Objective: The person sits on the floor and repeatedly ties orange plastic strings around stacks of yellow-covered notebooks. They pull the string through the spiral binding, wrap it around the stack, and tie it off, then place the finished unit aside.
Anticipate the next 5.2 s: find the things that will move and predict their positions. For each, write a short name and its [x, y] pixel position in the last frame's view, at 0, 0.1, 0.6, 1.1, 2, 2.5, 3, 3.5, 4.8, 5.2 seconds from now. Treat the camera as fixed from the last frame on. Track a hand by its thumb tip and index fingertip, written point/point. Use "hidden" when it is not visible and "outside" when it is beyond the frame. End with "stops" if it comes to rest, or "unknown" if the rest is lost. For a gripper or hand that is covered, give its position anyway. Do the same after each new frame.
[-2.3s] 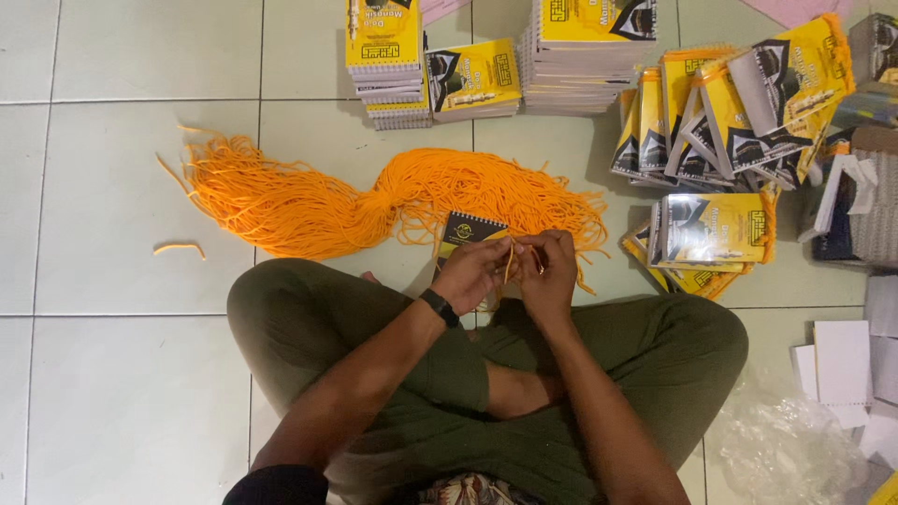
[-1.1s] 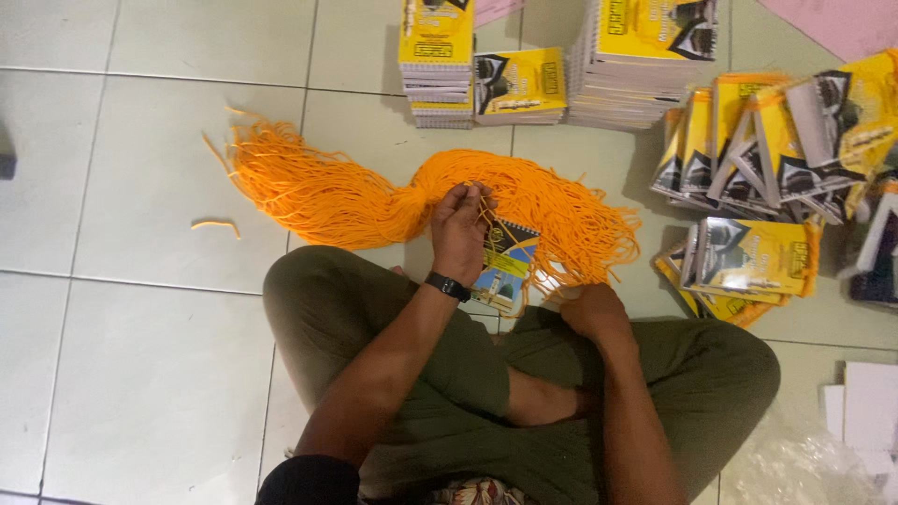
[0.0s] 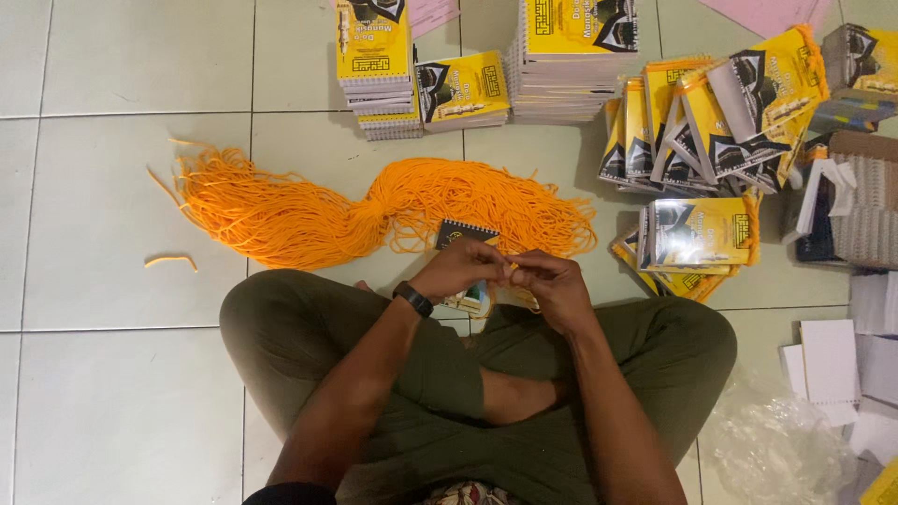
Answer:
spiral notebook with yellow, blue and black covers: [464, 252] [464, 252] [464, 252] [464, 252] [464, 252] [464, 252] [464, 252] [464, 252] [466, 280] [443, 229]
orange string: [511, 267] [512, 272] [522, 266] [525, 270] [520, 261] [512, 262] [519, 259] [516, 263] [671, 308] [584, 271]
left hand: [507, 265]/[514, 271] [505, 274]/[512, 282] [514, 264]/[522, 270] [514, 271]/[506, 286] [517, 262]/[519, 249] [507, 258]/[506, 253] [516, 262]/[509, 253] [510, 262]/[506, 245] [474, 264]/[450, 259] [445, 212]/[431, 176]
right hand: [510, 277]/[510, 257] [512, 280]/[512, 264] [526, 253]/[531, 248] [511, 266]/[512, 266] [526, 255]/[527, 257] [520, 258]/[517, 254] [522, 261]/[521, 261] [516, 258]/[514, 263] [896, 359]/[870, 343] [630, 270]/[648, 245]

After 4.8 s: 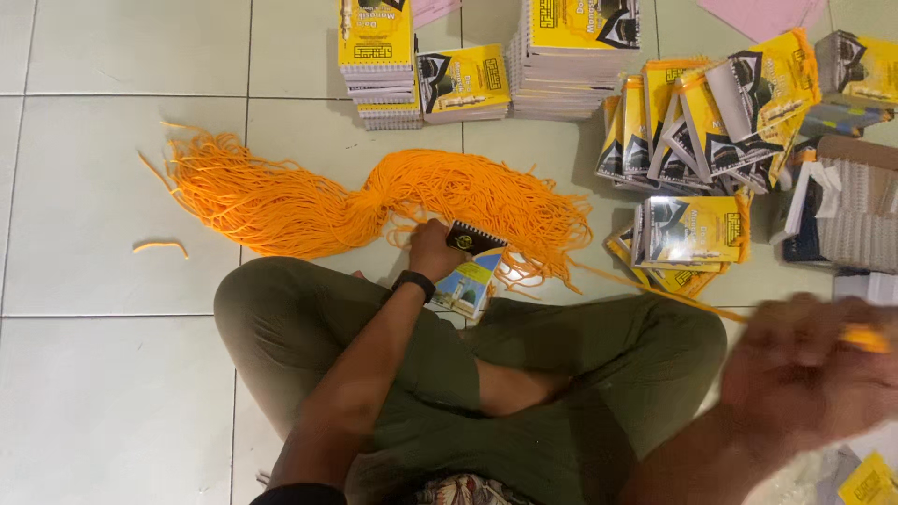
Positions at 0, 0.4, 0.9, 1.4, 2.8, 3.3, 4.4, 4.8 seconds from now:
spiral notebook with yellow, blue and black covers: [466, 271] [449, 215] [419, 258] [459, 395] [408, 351] [469, 414] [464, 344] [442, 369]
orange string: [673, 297] [584, 263] [457, 264] [483, 323] [493, 335] [517, 399] [450, 308] [438, 328]
left hand: [472, 256]/[448, 250] [447, 201]/[434, 165] [399, 244]/[413, 216] [473, 368]/[495, 364] [383, 304]/[392, 298] [498, 359]/[504, 347] [443, 313]/[440, 285] [427, 339]/[435, 312]
right hand: [890, 346]/[867, 330] [630, 262]/[648, 238] [480, 292]/[477, 308] [468, 305]/[476, 313] [533, 301]/[524, 322] [467, 356]/[471, 327] [475, 305]/[471, 292] [447, 327]/[440, 319]

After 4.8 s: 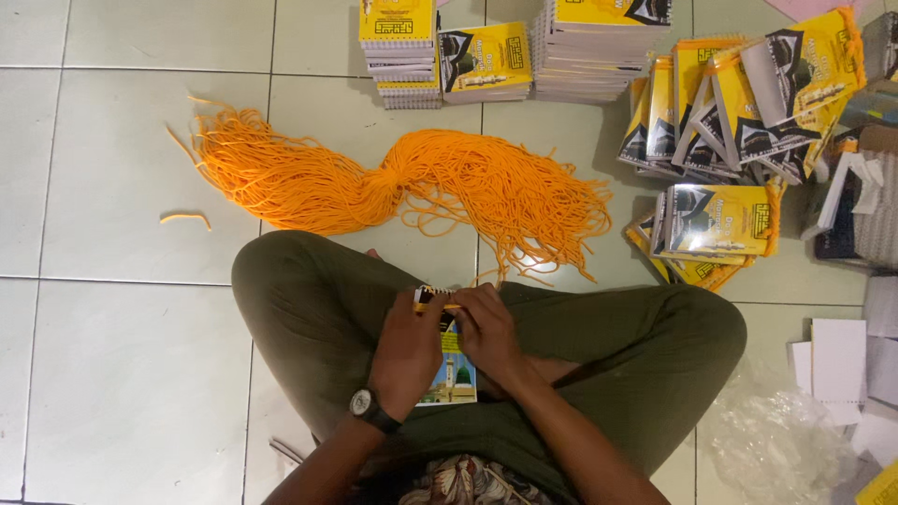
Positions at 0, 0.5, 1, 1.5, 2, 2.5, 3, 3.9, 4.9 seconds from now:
spiral notebook with yellow, blue and black covers: [448, 348] [443, 353] [437, 353] [437, 357] [437, 355] [439, 360] [438, 357] [468, 292] [728, 218]
orange string: [445, 307] [450, 306] [445, 310] [446, 307] [446, 308] [456, 313] [454, 315] [472, 250] [780, 215]
left hand: [434, 318]/[443, 292] [432, 304]/[433, 304] [434, 313]/[439, 302] [439, 305]/[451, 295] [437, 309]/[438, 299] [437, 318]/[452, 301] [435, 311]/[447, 299] [444, 250]/[443, 227] [465, 255]/[451, 258]
right hand: [454, 306]/[448, 298] [457, 298]/[447, 292] [450, 316]/[443, 297] [451, 319]/[445, 309] [446, 317]/[453, 311] [456, 304]/[460, 304] [447, 319]/[450, 313] [480, 300]/[483, 276] [577, 239]/[574, 233]

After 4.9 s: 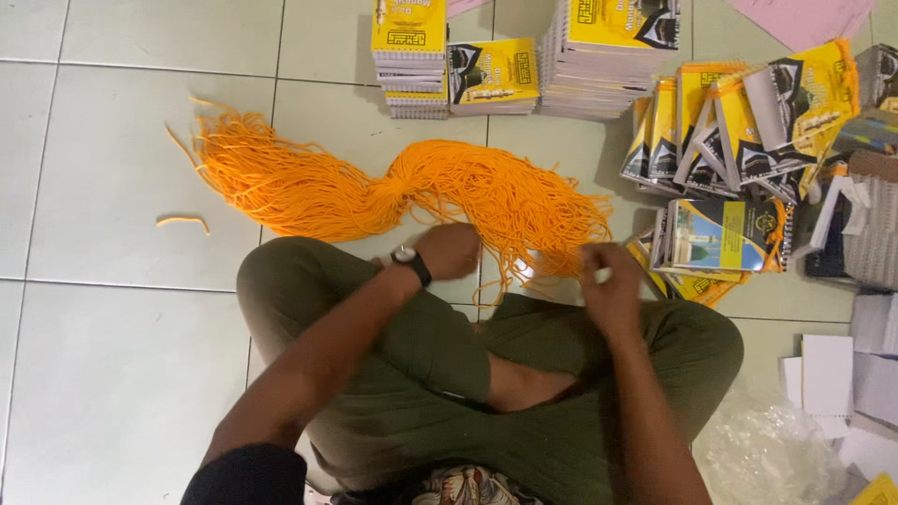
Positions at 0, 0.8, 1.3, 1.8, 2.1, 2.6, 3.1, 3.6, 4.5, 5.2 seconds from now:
spiral notebook with yellow, blue and black covers: [410, 24] [410, 24] [410, 24] [410, 24] [410, 24] [419, 5] [535, 227] [531, 258] [531, 261] [528, 265]
orange string: [540, 255] [558, 282] [545, 293] [572, 265] [554, 271] [545, 249] [601, 235] [587, 251] [494, 306] [496, 231]
left hand: [471, 263]/[457, 265] [491, 313]/[485, 313] [532, 311]/[556, 261] [493, 282]/[489, 288] [499, 153]/[505, 115] [395, 84]/[428, 42] [504, 185]/[497, 162] [527, 229]/[524, 217] [538, 247]/[538, 227] [500, 221]/[509, 225]
right hand: [585, 251]/[583, 245] [639, 246]/[623, 244] [547, 302]/[548, 317] [646, 274]/[637, 247] [593, 251]/[597, 245] [582, 242]/[578, 243] [609, 235]/[608, 230] [595, 247]/[594, 247] [540, 262]/[571, 212] [549, 257]/[554, 220]

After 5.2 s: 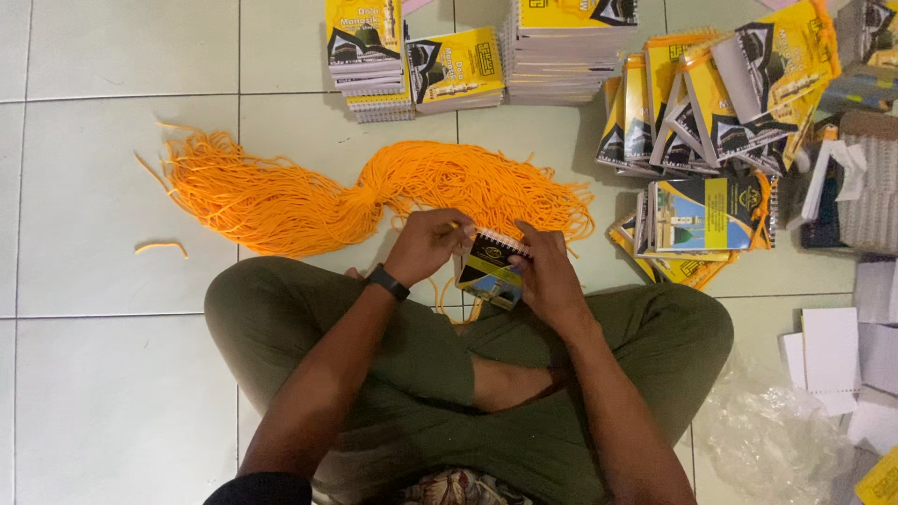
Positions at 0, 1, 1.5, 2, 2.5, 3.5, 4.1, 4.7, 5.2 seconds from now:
spiral notebook with yellow, blue and black covers: [494, 269] [503, 259] [497, 257] [478, 242] [488, 225] stops
orange string: [462, 236] [413, 270] [314, 262] [243, 305] [511, 245] [493, 246] [482, 229] [478, 226] [476, 226]
left hand: [466, 225]/[475, 228] [33, 144]/[43, 160] outside/[15, 224] outside [464, 230]/[470, 209] [470, 211]/[484, 213] [423, 185]/[436, 178] [414, 182]/[426, 175] [414, 181]/[425, 175]
right hand: [518, 257]/[518, 220] [544, 250]/[541, 250] [539, 278]/[559, 202] [560, 250]/[557, 218] [548, 223]/[575, 186] [513, 271]/[512, 256] [537, 283]/[548, 285] [553, 291]/[558, 285] [552, 289]/[559, 284]

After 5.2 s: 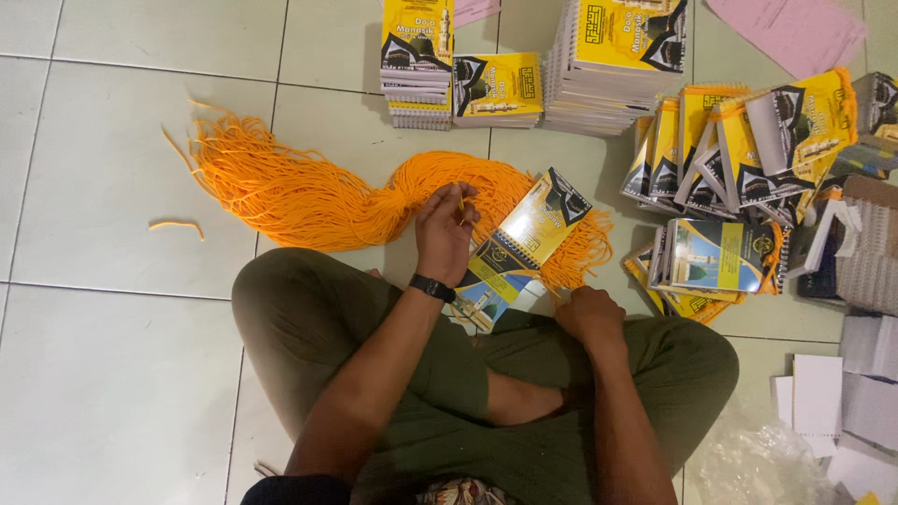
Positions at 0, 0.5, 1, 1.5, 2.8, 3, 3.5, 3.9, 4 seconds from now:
orange string: [505, 241] [548, 265] [557, 265] [549, 266] stops
left hand: [455, 191]/[466, 186] [550, 264]/[554, 268] [549, 262]/[550, 261] [541, 269]/[542, 274] [545, 269]/[544, 263] [540, 263]/[546, 254] [547, 271]/[540, 266] stops
right hand: [569, 311]/[574, 307] [552, 270]/[553, 255] [566, 262]/[570, 262] [554, 271]/[553, 272] [547, 271]/[544, 270] [555, 268]/[549, 270] [551, 274]/[548, 274] stops

